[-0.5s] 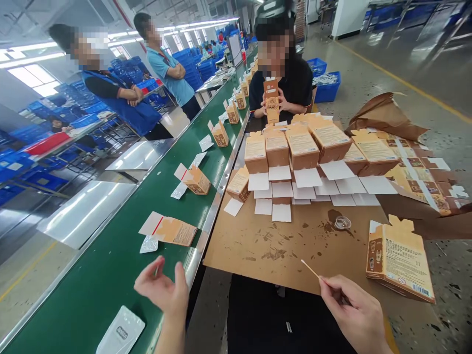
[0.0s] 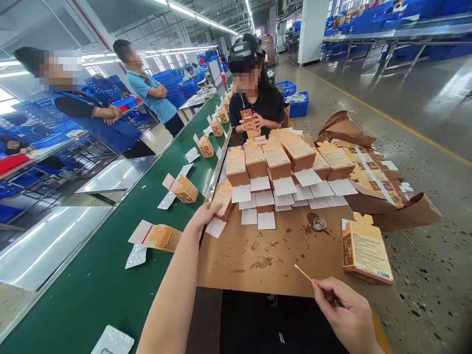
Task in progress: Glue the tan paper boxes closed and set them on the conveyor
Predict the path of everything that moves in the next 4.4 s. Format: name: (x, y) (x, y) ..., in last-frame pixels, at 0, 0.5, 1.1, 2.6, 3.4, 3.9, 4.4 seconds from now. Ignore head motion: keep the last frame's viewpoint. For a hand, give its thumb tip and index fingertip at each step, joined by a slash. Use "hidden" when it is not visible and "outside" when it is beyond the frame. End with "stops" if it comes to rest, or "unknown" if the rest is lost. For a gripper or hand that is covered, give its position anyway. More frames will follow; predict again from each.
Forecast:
cotton swab: (304, 273) (270, 272) (279, 269) (297, 278) (263, 280) (280, 276) (287, 283)
tan paper box: (225, 215) (228, 242) (239, 249) (172, 224) stops
tan paper box: hidden hidden (219, 163) (221, 187) (229, 244) (237, 254) (164, 256)
right hand: (313, 282)/(314, 297) (282, 277)/(280, 294) (289, 276)/(288, 295) (306, 284)/(310, 304) (272, 284)/(269, 300) (290, 285)/(290, 302) (296, 292)/(300, 310)

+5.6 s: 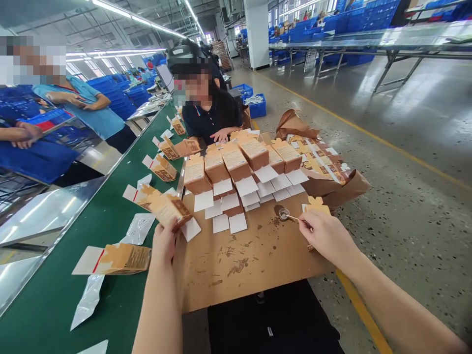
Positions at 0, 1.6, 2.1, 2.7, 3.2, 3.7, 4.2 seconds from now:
cotton swab: (292, 218) (263, 267) (267, 273) (253, 276) (275, 276) (273, 268) (240, 275)
tan paper box: (170, 210) (219, 259) (129, 287) (114, 282) (108, 258) stops
tan paper box: hidden hidden hidden hidden (187, 188) (171, 199) (201, 251)
left hand: (179, 214)/(176, 214) (238, 271)/(217, 261) (170, 282)/(130, 298) (152, 282)/(106, 295) (163, 203)/(161, 206) (167, 203)/(172, 206) (217, 258)/(206, 252)
right hand: (303, 221)/(302, 232) (273, 270)/(273, 287) (275, 276)/(278, 291) (264, 278)/(268, 294) (285, 285)/(288, 297) (284, 275)/(287, 289) (249, 273)/(250, 291)

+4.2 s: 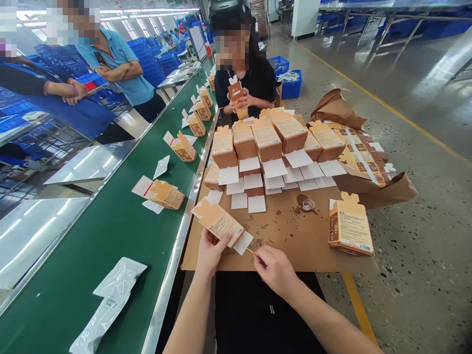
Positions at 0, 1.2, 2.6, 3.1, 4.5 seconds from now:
cotton swab: (251, 252) (280, 257) (315, 202) (316, 205) (275, 257)
tan paper box: (218, 222) (146, 247) (185, 138) stops
tan paper box: hidden hidden hidden (213, 229) (232, 242)
left hand: (232, 231)/(221, 225) (180, 243)/(153, 247) unknown
right hand: (261, 253)/(259, 268) (289, 263)/(291, 278) (324, 209)/(326, 219) (324, 207)/(329, 217) (285, 262)/(285, 279)

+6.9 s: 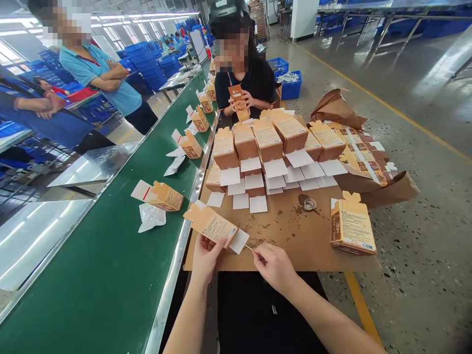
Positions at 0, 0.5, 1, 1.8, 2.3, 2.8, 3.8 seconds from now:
cotton swab: (249, 248) (263, 246) (275, 257) (288, 252) (315, 211) (317, 203) (274, 250)
tan paper box: (214, 225) (223, 232) (174, 243) (186, 145) stops
tan paper box: hidden hidden (205, 155) (205, 155) (203, 159) (202, 227) (233, 237)
left hand: (226, 236)/(215, 229) (237, 243)/(216, 234) (187, 244)/(158, 247) (158, 243)/(136, 245) (200, 165)/(200, 169) (210, 238)/(205, 229) (242, 249)/(221, 243)
right hand: (259, 251)/(259, 266) (272, 251)/(272, 265) (283, 261)/(286, 278) (297, 259)/(300, 274) (330, 218)/(326, 228) (325, 204)/(327, 216) (286, 257)/(285, 271)

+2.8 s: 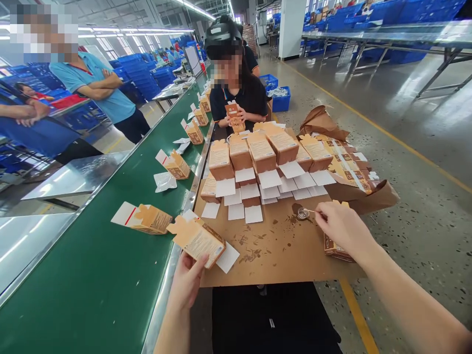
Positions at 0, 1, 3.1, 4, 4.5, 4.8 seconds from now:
cotton swab: (310, 211) (271, 261) (310, 222) (253, 264) (267, 263) (273, 268)
tan paper box: (199, 241) (230, 249) (177, 191) stops
tan paper box: hidden (208, 138) hidden (219, 240) (228, 250) (235, 254)
left hand: (205, 251)/(199, 241) (238, 261)/(216, 256) unknown
right hand: (318, 212)/(321, 224) (283, 267)/(282, 282) (319, 231)/(317, 241) (266, 268)/(263, 282) (277, 269)/(276, 283) (283, 275)/(283, 290)

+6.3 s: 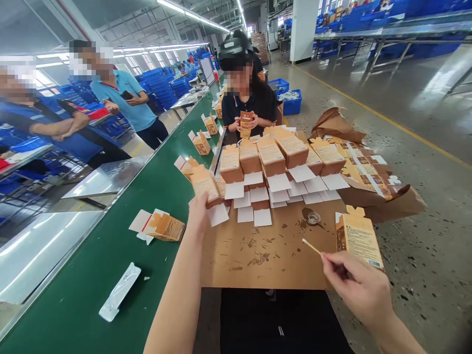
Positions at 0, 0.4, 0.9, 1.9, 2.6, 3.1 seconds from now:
cotton swab: (313, 247) (317, 218) (257, 279) (285, 280) (288, 273) (299, 266)
tan paper box: (206, 185) (223, 245) (227, 243) (173, 256) (155, 238) (155, 238)
tan paper box: hidden (216, 180) (216, 180) (216, 180) (216, 180) (198, 210)
left hand: (210, 189)/(208, 191) (227, 253)/(222, 243) (238, 253)/(223, 246) (199, 260)/(164, 267) (185, 206)/(186, 206) (204, 218)/(200, 215)
right hand: (326, 257)/(322, 266) (323, 219)/(330, 228) (268, 280)/(265, 298) (295, 286)/(295, 303) (300, 280)/(301, 296) (310, 274)/(311, 290)

